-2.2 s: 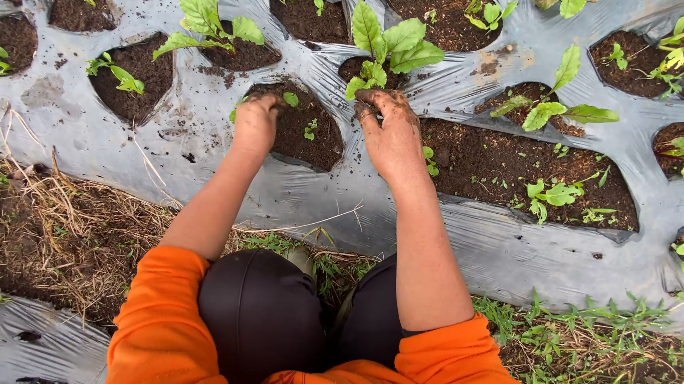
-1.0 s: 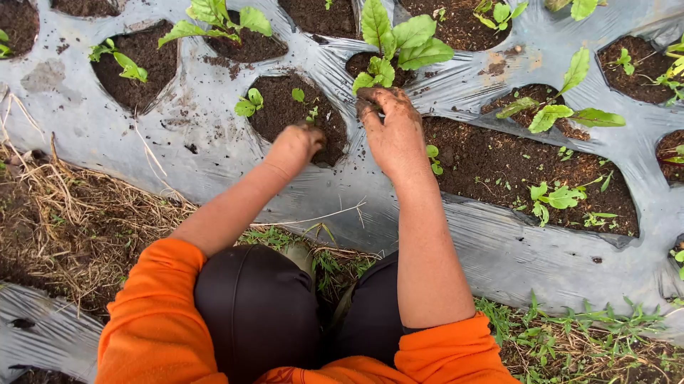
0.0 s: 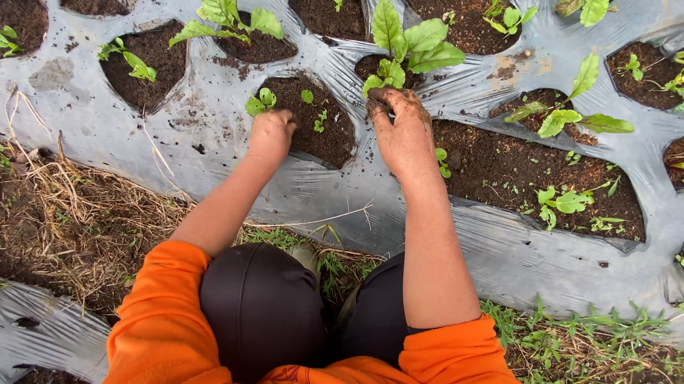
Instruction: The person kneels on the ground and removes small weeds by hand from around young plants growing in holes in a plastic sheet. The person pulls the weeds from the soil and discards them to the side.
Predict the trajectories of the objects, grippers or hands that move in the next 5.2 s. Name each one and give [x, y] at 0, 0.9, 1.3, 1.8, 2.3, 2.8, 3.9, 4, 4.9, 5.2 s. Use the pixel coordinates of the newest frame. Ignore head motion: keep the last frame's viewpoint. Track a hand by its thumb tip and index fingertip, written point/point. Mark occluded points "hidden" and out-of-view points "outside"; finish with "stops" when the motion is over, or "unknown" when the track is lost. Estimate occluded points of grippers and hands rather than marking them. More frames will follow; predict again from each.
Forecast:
left hand: [292, 126]/[290, 121] [399, 141]/[403, 137] [402, 151]/[402, 153] [393, 132]/[388, 124] [393, 131]/[389, 120] [396, 143]/[400, 127] [399, 146]/[408, 137] [402, 140]/[410, 133] [398, 133]/[404, 126] [399, 132]/[404, 124]
right hand: [375, 105]/[374, 92] [482, 133]/[482, 129] [494, 150]/[495, 145] [457, 146]/[467, 126] [455, 146]/[443, 131] [467, 179]/[464, 168] [432, 181]/[429, 177] [430, 179]/[425, 173] [462, 154]/[472, 140] [455, 159]/[462, 151]

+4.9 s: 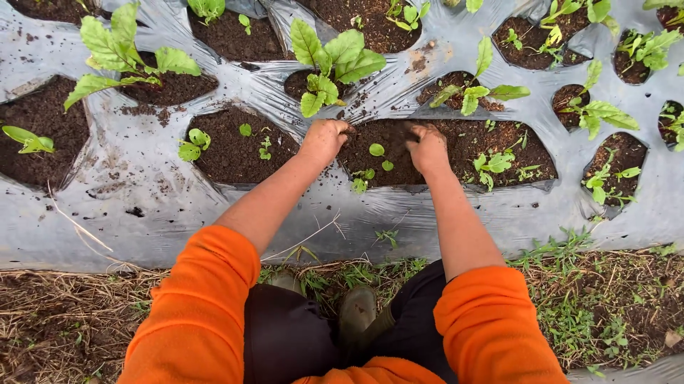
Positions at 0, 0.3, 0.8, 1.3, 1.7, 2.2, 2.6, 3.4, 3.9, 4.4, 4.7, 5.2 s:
left hand: [345, 138]/[348, 130] [345, 138]/[348, 128] [351, 134]/[352, 124] [348, 139]/[347, 129] [337, 136]/[332, 125] [303, 161]/[292, 160] [292, 155]/[284, 148] [284, 87]/[283, 93] [286, 120]/[285, 109] [257, 281]/[221, 283] [396, 171]/[369, 159] [472, 190]/[466, 165]
right hand: [407, 143]/[412, 128] [404, 150]/[406, 141] [411, 148]/[415, 132] [417, 167]/[415, 149] [424, 158]/[417, 150] [412, 147]/[405, 142] [417, 146]/[407, 142] [425, 159]/[418, 159] [423, 157]/[416, 158] [422, 165]/[404, 153] [472, 159]/[448, 151] [509, 182]/[517, 167]

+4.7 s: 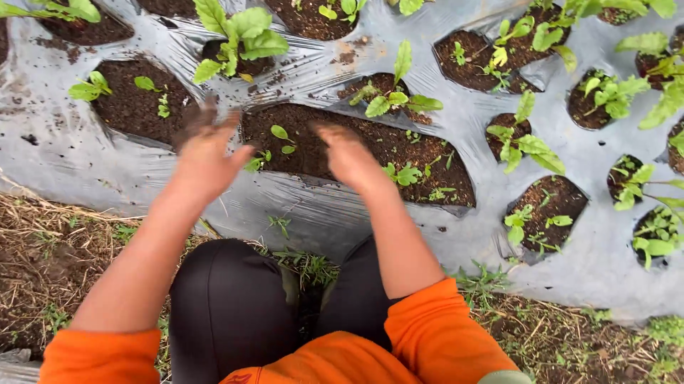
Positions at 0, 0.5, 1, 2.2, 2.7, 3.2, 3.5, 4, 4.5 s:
bunch of small weeds with soil: [441, 194] [433, 189] [451, 192] [444, 187] [440, 179] hidden hidden hidden [421, 135]
left hand: [248, 142]/[232, 125] [375, 193]/[376, 167] [372, 183]/[379, 170] [358, 184]/[360, 171] stops
right hand: [339, 150]/[324, 138] [426, 197]/[438, 183] [436, 194]/[442, 182] [443, 192]/[444, 183] [439, 186]/[441, 178] [459, 184]/[458, 182] [449, 185]/[452, 181] [446, 151]/[455, 146] [424, 142]/[428, 135]

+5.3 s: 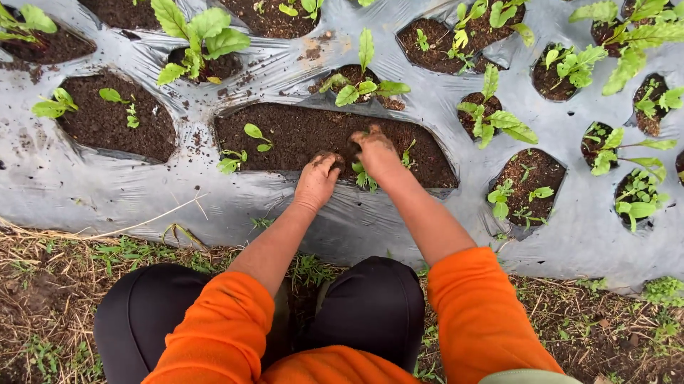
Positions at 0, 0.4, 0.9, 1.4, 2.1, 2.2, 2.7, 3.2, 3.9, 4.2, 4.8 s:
bunch of small weeds with soil: hidden hidden [386, 129] [414, 181] [431, 148] [444, 150] [446, 167] [404, 176] [429, 140] [396, 117] [407, 158]
right hand: [360, 158]/[356, 141] [386, 148]/[380, 137] [386, 149]/[385, 130] [413, 188]/[415, 175] [425, 162]/[432, 148] [434, 162]/[442, 149] [445, 173]/[447, 165] [406, 188]/[412, 170] [423, 143]/[436, 139] [396, 134]/[396, 121] [387, 166]/[381, 155]

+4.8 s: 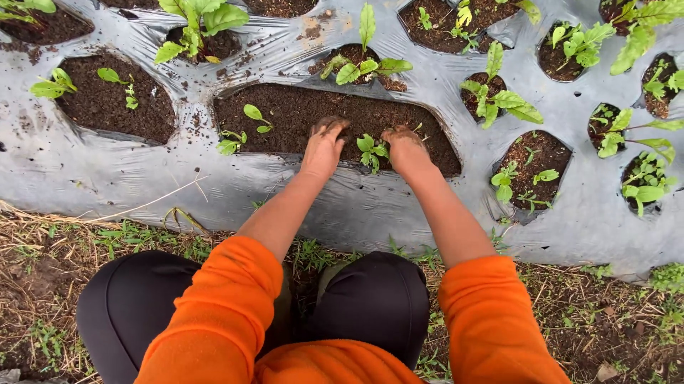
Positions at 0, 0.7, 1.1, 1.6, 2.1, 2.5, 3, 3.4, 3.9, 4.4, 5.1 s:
bunch of small weeds with soil: [411, 142] [423, 191] [488, 302] hidden hidden hidden hidden hidden hidden hidden hidden
grassy weed tuft: hidden hidden [623, 324] [623, 324] [534, 257] [539, 275] [539, 312] stops
left hand: [340, 142]/[341, 129] [412, 173]/[421, 168] [540, 283]/[543, 280] [482, 247]/[483, 240] [496, 239]/[489, 230] [487, 234]/[480, 227] [489, 231]/[483, 225] [493, 231]/[487, 224] [494, 224]/[486, 216] [485, 212]/[482, 210] [486, 208]/[482, 208]
right hand: [392, 150]/[386, 138] [426, 198]/[430, 183] [488, 305]/[493, 298] [467, 278]/[482, 277] [465, 244]/[475, 246] [513, 269]/[514, 262] [447, 257]/[439, 260] [469, 254]/[461, 247] [495, 216]/[506, 217] [468, 309]/[473, 300] [417, 257]/[412, 251]

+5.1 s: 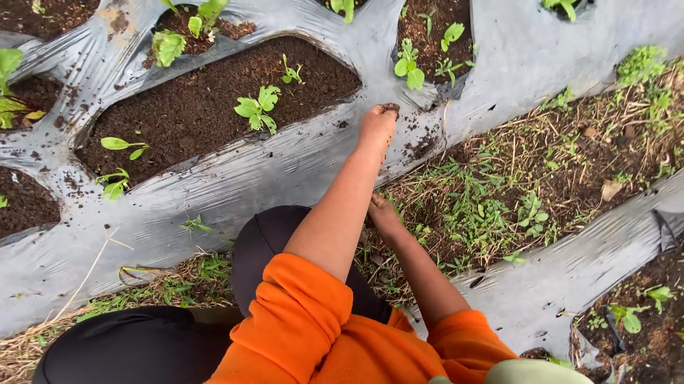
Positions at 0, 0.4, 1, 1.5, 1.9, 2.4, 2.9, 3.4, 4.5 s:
thin-leaved weed sprig: [448, 69] [448, 69] [466, 59] [500, 64] [527, 69] stops
left hand: [395, 112]/[395, 113] [385, 118]/[378, 115] [380, 114]/[370, 113] [379, 112]/[370, 112] [378, 119]/[358, 115] [377, 118]/[354, 115] [372, 116]/[362, 120] [380, 126]/[356, 122] [387, 126]/[372, 126]
right hand: [363, 194]/[360, 189] [443, 144]/[452, 126] [470, 60]/[480, 58] [469, 57]/[475, 47] [428, 25]/[440, 18] [395, 12]/[409, 8] [403, 13]/[416, 10] [433, 23]/[438, 13] [458, 100]/[459, 86]

